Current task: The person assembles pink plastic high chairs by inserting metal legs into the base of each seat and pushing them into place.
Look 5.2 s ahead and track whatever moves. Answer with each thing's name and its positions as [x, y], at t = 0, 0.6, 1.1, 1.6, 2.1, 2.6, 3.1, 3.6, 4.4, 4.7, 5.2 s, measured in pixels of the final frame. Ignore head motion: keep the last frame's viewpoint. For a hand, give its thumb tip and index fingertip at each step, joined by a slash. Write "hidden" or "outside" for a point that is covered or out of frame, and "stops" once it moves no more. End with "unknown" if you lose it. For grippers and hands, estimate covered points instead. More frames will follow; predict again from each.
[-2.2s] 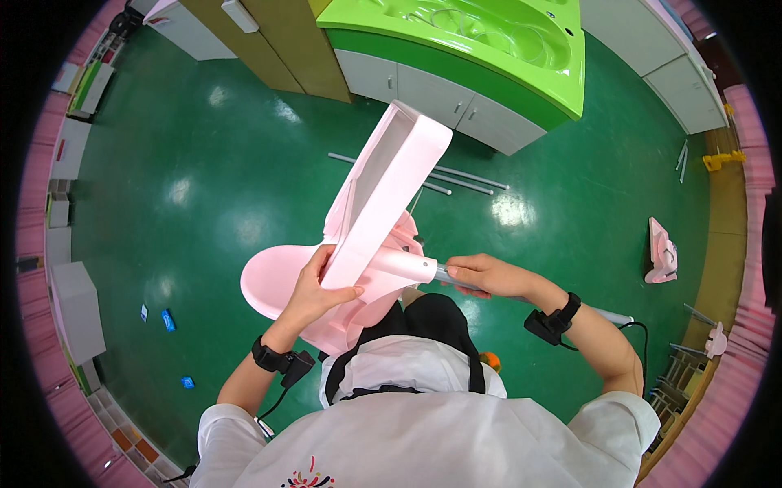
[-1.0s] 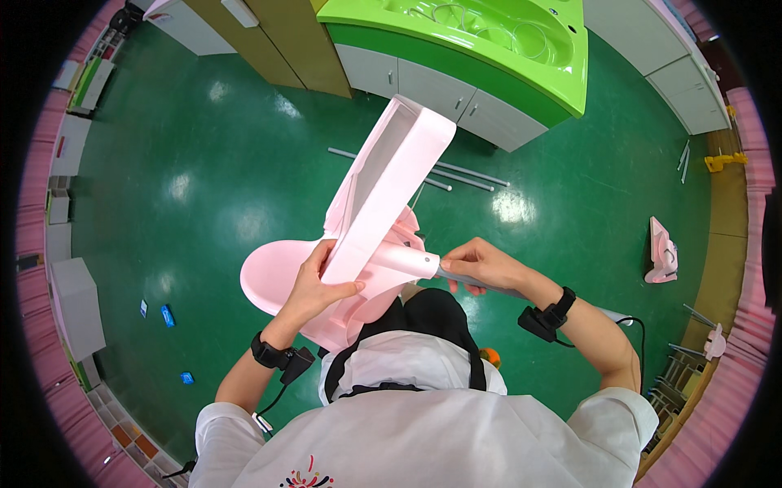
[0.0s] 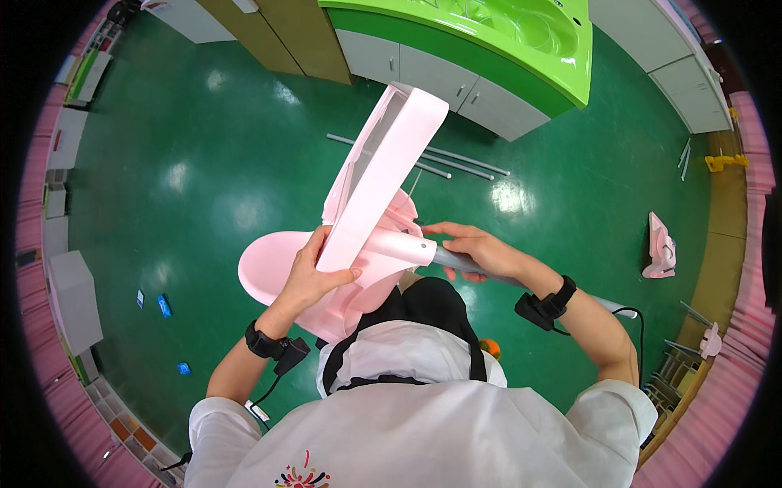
pink plastic high chair seat: [359, 239] [354, 238] [356, 242] [364, 234] [292, 218] [241, 286] [257, 284] [262, 306] [162, 285] [152, 332] [209, 348]
gray metal chair leg: [525, 282] [542, 259] [536, 270] [547, 269] [443, 155] [300, 174] [278, 208] [282, 228] [172, 140] [137, 162] [168, 153]
gray metal chair leg: [422, 166] [422, 166] [422, 166] [422, 166] [422, 166] [422, 166] [280, 145] [265, 154] hidden hidden hidden
left hand: [357, 271]/[346, 235] [353, 259]/[339, 227] [364, 268]/[346, 232] [361, 255]/[349, 222] [269, 221]/[260, 210] [218, 290]/[218, 292] [240, 295]/[247, 298] [245, 317]/[251, 323] [131, 254]/[152, 253] [110, 287]/[133, 281] [133, 307]/[159, 296]
right hand: [446, 228]/[426, 235] [426, 195]/[429, 226] [432, 192]/[428, 242] [454, 197]/[441, 228] [504, 228]/[504, 233] [425, 217]/[430, 219] [338, 171]/[340, 166] [331, 182]/[330, 177] [192, 279]/[198, 249] [185, 357]/[190, 321] [340, 328]/[359, 322]

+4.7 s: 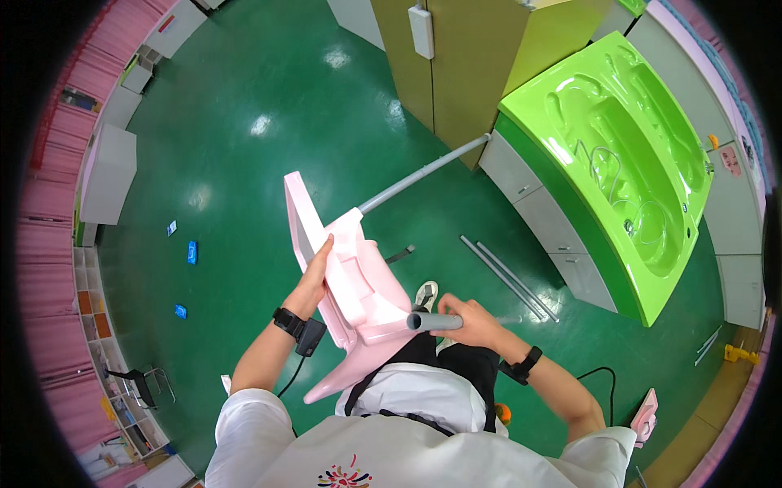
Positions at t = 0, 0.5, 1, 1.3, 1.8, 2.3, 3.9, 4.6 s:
pink plastic high chair seat: [352, 293] [412, 329] [429, 359] [426, 360] stops
gray metal chair leg: [425, 171] [475, 200] [514, 251] [517, 258] [515, 256] [515, 259] [507, 266] [509, 267]
gray metal chair leg: [483, 321] [622, 410] [608, 426] [609, 428] [594, 423] [580, 407] [562, 402] [562, 401]
left hand: [330, 235]/[345, 241] [380, 275]/[393, 275] [411, 311]/[417, 307] [413, 310]/[416, 306] [408, 310]/[410, 306] [413, 308]/[415, 304] stops
right hand: [437, 334]/[446, 312] [530, 349]/[526, 349] [525, 376]/[526, 366] [516, 383]/[521, 371] [506, 389]/[512, 377] [485, 396]/[490, 383] [481, 398]/[475, 387] [480, 398]/[476, 386]

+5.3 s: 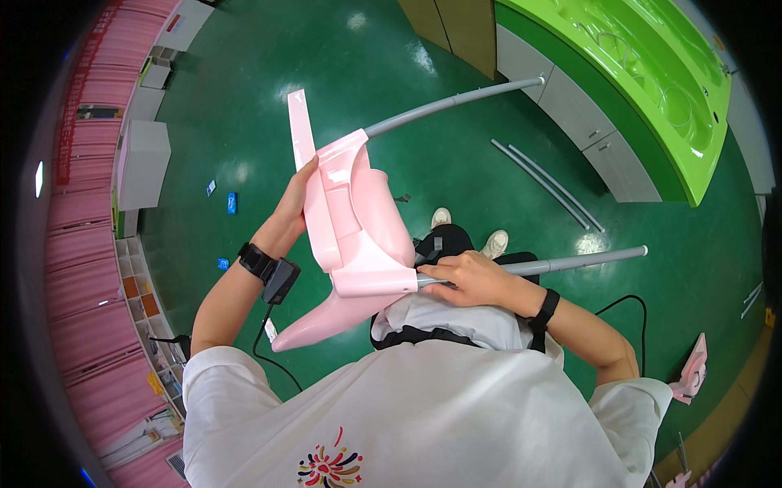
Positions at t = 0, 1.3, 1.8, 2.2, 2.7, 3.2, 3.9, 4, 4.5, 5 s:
pink plastic high chair seat: [352, 232] [347, 228] [348, 229] [353, 228] [366, 206] [354, 170] [348, 162] [351, 161] [364, 155] [370, 153]
gray metal chair leg: [455, 100] [440, 108] [447, 111] [456, 114] [469, 105] [430, 75] [455, 109] [459, 114] [479, 117] [482, 113]
gray metal chair leg: [542, 266] [530, 250] [529, 256] [533, 260] [532, 247] [501, 194] [490, 227] [493, 230] [499, 244] [508, 238]
left hand: [320, 156]/[341, 162] [316, 155]/[339, 160] [318, 154]/[341, 160] [324, 145]/[348, 153] [344, 126]/[368, 135] [340, 102]/[360, 115] [354, 189]/[346, 169] [361, 188]/[348, 165] [371, 183]/[360, 158] [372, 181]/[357, 159]
right hand: [431, 292]/[422, 272] [421, 274]/[397, 229] [415, 274]/[401, 241] [413, 276]/[400, 240] [422, 255]/[407, 217] [417, 206]/[421, 199] [397, 188]/[411, 194] [402, 186]/[415, 194] [414, 192]/[430, 211] [416, 187]/[433, 199]

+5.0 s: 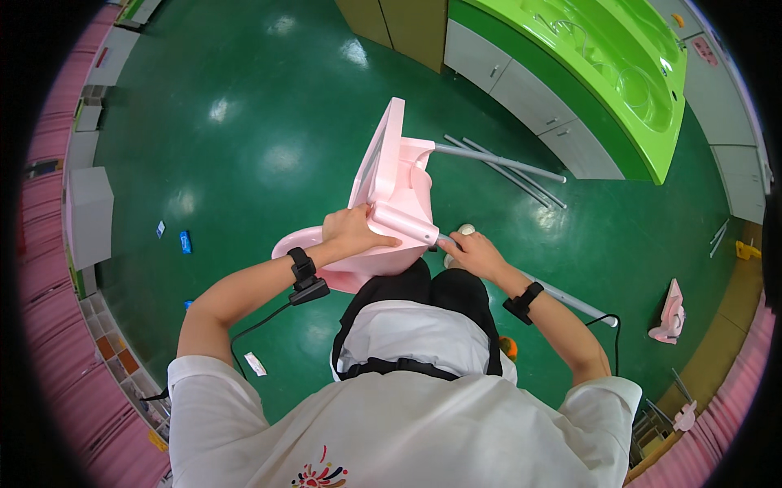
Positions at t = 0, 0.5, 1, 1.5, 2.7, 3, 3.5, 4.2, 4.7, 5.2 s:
pink plastic high chair seat: [385, 211] [384, 214] [382, 217] [381, 217] [378, 208] [369, 207] [364, 204] [378, 183] [379, 178] [376, 169]
gray metal chair leg: [503, 161] [500, 164] [495, 163] [492, 162] [477, 161] [472, 159] [470, 172] [462, 148] [438, 167] [445, 159]
gray metal chair leg: [535, 282] [533, 285] [529, 280] [525, 279] [516, 222] [505, 227] [512, 226] [517, 176] [489, 154] [435, 115]
left hand: [398, 245]/[368, 216] [398, 247]/[369, 217] [396, 248]/[366, 220] [396, 251]/[369, 223] [403, 203]/[375, 189] [397, 214]/[378, 189] [324, 262]/[325, 241] [368, 233]/[367, 232] [373, 233]/[377, 222] [372, 201]/[366, 184]
right hand: [442, 243]/[454, 248] [441, 244]/[452, 250] [439, 243]/[450, 249] [442, 238]/[439, 233] [418, 214]/[418, 177] [412, 207]/[410, 186] [430, 186]/[426, 166] [435, 148]/[429, 138] [411, 157]/[402, 149] [483, 172]/[483, 165]

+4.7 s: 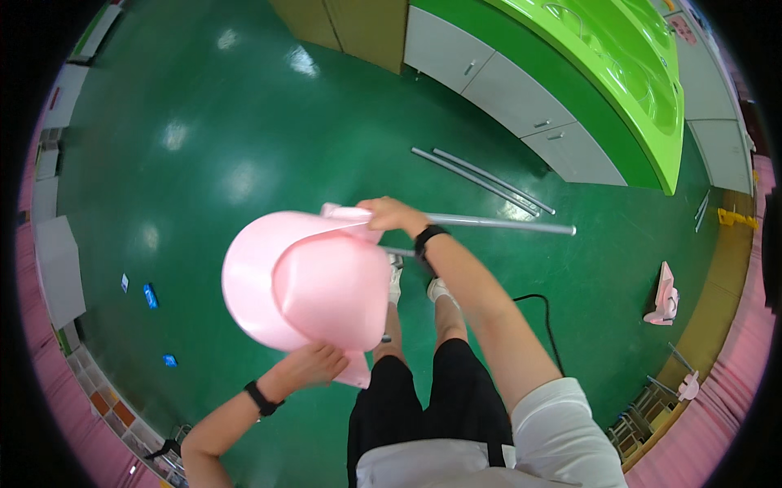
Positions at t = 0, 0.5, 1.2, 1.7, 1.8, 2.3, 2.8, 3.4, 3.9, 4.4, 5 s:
pink plastic high chair seat: [315, 287] [313, 255] [319, 246] [307, 249] [309, 257] [298, 274] [286, 264] stops
gray metal chair leg: [406, 253] [413, 213] [398, 217] [402, 207] [414, 210] [413, 236] [402, 229] [391, 215] [391, 221] [385, 228] [382, 235]
gray metal chair leg: [486, 222] [393, 144] [386, 165] [391, 149] [397, 145] [398, 133] [402, 128] [395, 120] [393, 129] [384, 140] [389, 149]
gray metal chair leg: [477, 179] [477, 179] [463, 173] [476, 205] [488, 220] [505, 305] [506, 318] [513, 279] [518, 284] [517, 275] [512, 296]
left hand: [323, 381]/[325, 369] [314, 317]/[301, 292] [319, 286]/[315, 262] [320, 299]/[309, 272] [324, 304]/[309, 273] [323, 323]/[316, 294] [326, 324]/[321, 300] [323, 327]/[321, 306] [325, 330]/[322, 308] [329, 331]/[327, 310] [328, 332]/[328, 312]
right hand: [362, 232]/[346, 218] [466, 216]/[465, 205] [429, 161]/[434, 155] [449, 194]/[448, 183] [457, 206]/[457, 194] [457, 332]/[454, 304] [425, 317]/[439, 325] [408, 292]/[445, 300] [404, 307]/[424, 308] [386, 315]/[413, 307] [374, 323]/[394, 319]

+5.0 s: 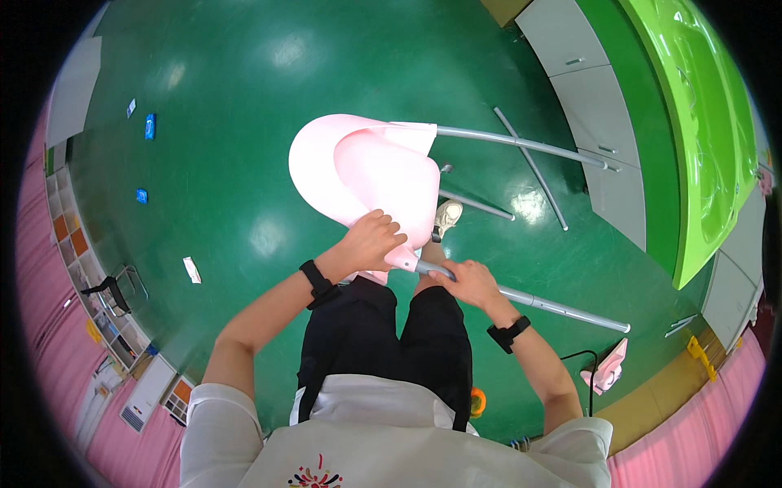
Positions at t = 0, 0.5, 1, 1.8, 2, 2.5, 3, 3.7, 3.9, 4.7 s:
pink plastic high chair seat: [373, 183] [374, 183] [372, 184] [373, 186] [373, 185] [371, 186] [372, 188] [380, 161] [386, 170] [361, 157]
gray metal chair leg: [525, 143] [525, 142] [523, 143] [519, 144] [519, 144] [516, 144] [516, 146] [507, 122] [510, 138] [488, 105]
gray metal chair leg: [525, 298] [526, 296] [523, 296] [520, 295] [520, 294] [519, 294] [519, 294] [527, 243] [534, 233] [505, 216]
left hand: [385, 260]/[395, 244] [387, 261]/[397, 244] [387, 261]/[395, 245] [388, 262]/[396, 244] [388, 262]/[396, 244] [388, 262]/[395, 243] [389, 262]/[395, 245] [389, 213]/[397, 193] [368, 263]/[381, 247] [332, 265]/[331, 261]
right hand: [433, 273]/[444, 274] [424, 270]/[437, 270] [422, 269]/[439, 273] [421, 270]/[439, 273] [421, 270]/[439, 273] [421, 269]/[436, 271] [427, 268]/[434, 268] [420, 209]/[427, 212] [427, 210]/[429, 203] [398, 198]/[395, 191]

